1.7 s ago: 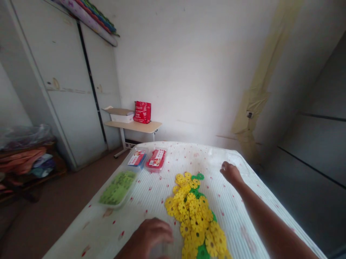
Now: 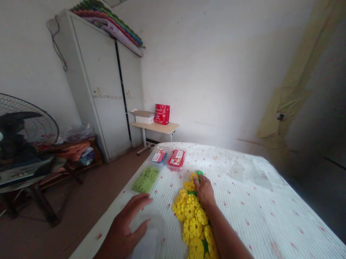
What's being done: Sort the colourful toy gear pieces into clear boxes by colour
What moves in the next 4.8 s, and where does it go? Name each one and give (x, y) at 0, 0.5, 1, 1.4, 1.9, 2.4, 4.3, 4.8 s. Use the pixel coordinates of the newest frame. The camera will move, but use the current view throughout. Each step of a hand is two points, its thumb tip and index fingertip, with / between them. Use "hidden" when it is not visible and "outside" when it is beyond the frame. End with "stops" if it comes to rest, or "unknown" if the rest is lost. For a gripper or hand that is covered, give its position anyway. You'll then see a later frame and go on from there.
clear box for light green gears: (146, 179) (145, 180) (142, 187) (159, 181) (171, 178) (178, 186) (189, 193) (189, 191)
pile of yellow gears: (194, 214) (199, 232) stops
bunch of light green gears: (146, 180) (146, 180) (141, 190) (157, 186) (169, 180) (177, 190) (190, 195) (196, 196)
left hand: (146, 221)/(150, 202) (140, 201)/(128, 186) (152, 192)/(132, 173) (163, 191)/(151, 167) (170, 187)/(157, 163) (166, 179)/(168, 169) (188, 179)/(189, 180) (191, 171)/(192, 180)
right hand: (196, 178)/(197, 175) (146, 197)/(147, 195) (151, 190)/(152, 194) (167, 194)/(169, 200) (188, 187)/(184, 182) (197, 194)/(196, 197) (211, 197)/(205, 188) (224, 197)/(216, 187)

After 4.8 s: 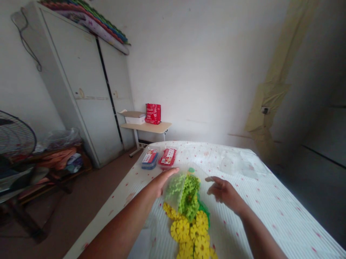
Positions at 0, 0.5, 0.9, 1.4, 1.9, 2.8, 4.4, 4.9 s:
clear box for light green gears: (177, 189) (179, 189) (184, 186) (182, 175) (176, 165) (183, 186) (211, 161) (212, 161)
bunch of light green gears: (185, 193) (189, 198) (192, 202) stops
left hand: (180, 169)/(182, 177) (182, 171)/(181, 169) (185, 168)/(178, 159) (182, 163)/(172, 152) (174, 156)/(171, 152) (169, 167)/(181, 169) unknown
right hand: (211, 190)/(205, 182) (216, 188)/(211, 181) (215, 187)/(211, 180) (216, 185)/(212, 178) (218, 180)/(217, 173) (208, 182)/(210, 177) (215, 169)/(214, 166) (222, 172)/(214, 162)

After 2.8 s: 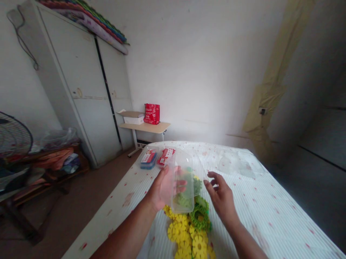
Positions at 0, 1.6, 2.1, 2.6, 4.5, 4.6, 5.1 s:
clear box for light green gears: (182, 185) (209, 161) (211, 161) (207, 163) stops
stack of clear lids with white label: (140, 242) (140, 242) (140, 242) (140, 242) (132, 244) (131, 235) (145, 193)
right hand: (206, 181)/(208, 176) (213, 168)/(212, 166) (220, 171)/(212, 161) (221, 172)/(217, 171) outside/(144, 258) outside/(143, 248) (155, 199)/(157, 196)

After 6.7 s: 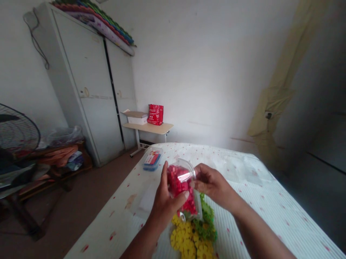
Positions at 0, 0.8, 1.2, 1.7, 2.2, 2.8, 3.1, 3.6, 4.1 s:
clear box for red pieces: (183, 189) (183, 209) (183, 208) (182, 204) (182, 205) (183, 207) (182, 210) (187, 207) (184, 211)
clear labelled lid of red pieces box: (191, 183) (194, 206) (194, 204) (191, 199) (191, 199) (193, 201) (202, 205) (202, 201) (205, 210)
bunch of red toy pieces: (182, 189) (181, 208) (182, 208) (180, 205) (180, 205) (181, 208) (182, 211) (186, 207) (190, 218)
left hand: (185, 191)/(166, 164) (181, 196)/(168, 179) (183, 197)/(174, 182) (180, 190)/(177, 186) (180, 191)/(178, 188) (181, 194)/(179, 190) (178, 192)/(179, 193) (187, 193)/(181, 184) (187, 192)/(189, 182)
right hand: (194, 183)/(197, 181) (192, 217)/(196, 205) (200, 234)/(196, 214) (197, 240)/(201, 237) (199, 231)/(205, 237) (204, 228)/(203, 237) (212, 216)/(211, 227) (207, 217)/(203, 197) (205, 204)/(201, 200)

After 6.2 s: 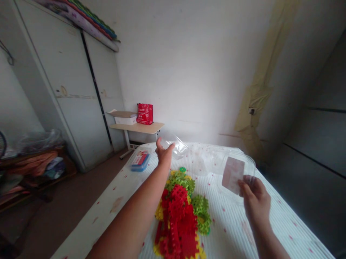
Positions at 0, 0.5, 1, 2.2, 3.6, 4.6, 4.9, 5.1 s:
clear box for red pieces: (174, 147) (177, 154) (179, 161) stops
clear labelled lid of red pieces box: (237, 176) (239, 177) (240, 176) (228, 179) (138, 193) stops
clear box for blue gears: (141, 162) (141, 162) (141, 162) (141, 162) (141, 162) (141, 151) (146, 179) (158, 192)
clear labelled lid of blue gears box: (141, 158) (141, 158) (141, 158) (141, 158) (141, 158) (143, 146) (153, 171) (165, 184)
bunch of blue gears: (141, 164) (141, 164) (141, 164) (141, 164) (141, 164) (139, 153) (143, 183) (153, 195)
right hand: (240, 180)/(242, 181) (244, 181)/(245, 183) (244, 181)/(245, 183) (236, 179)/(236, 173) (152, 184)/(152, 180) (150, 157)/(152, 156) (169, 189)/(163, 185) (179, 211)/(175, 200)

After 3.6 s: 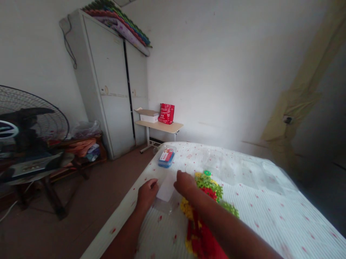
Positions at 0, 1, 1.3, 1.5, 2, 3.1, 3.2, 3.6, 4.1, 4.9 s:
clear box for blue gears: (166, 158) (171, 148) (181, 176) (192, 190) (205, 197) (203, 201) (204, 201) (207, 202) (215, 208) (210, 201)
clear labelled lid of blue gears box: (166, 155) (173, 144) (186, 169) (197, 184) (212, 192) (219, 197) (218, 197) (217, 195) (229, 199) (231, 193)
bunch of blue gears: (166, 160) (170, 151) (178, 179) (188, 192) (204, 199) (203, 204) (204, 203) (208, 204) (217, 208) (219, 212)
left hand: (157, 185)/(159, 181) (148, 174)/(148, 171) (171, 172)/(181, 172) (188, 180)/(193, 177) (214, 198)/(193, 177) (209, 199)/(198, 181) (210, 199)/(200, 182) (217, 205)/(193, 179) (227, 214)/(200, 180) (219, 208)/(198, 177)
right hand: (180, 182)/(179, 177) (180, 156)/(181, 155) (206, 189)/(199, 184) (216, 214)/(211, 201) (227, 228)/(227, 231) (238, 224)/(232, 228) (237, 226)/(231, 227) (232, 225)/(228, 205) (234, 210)/(226, 188) (243, 208)/(234, 190)

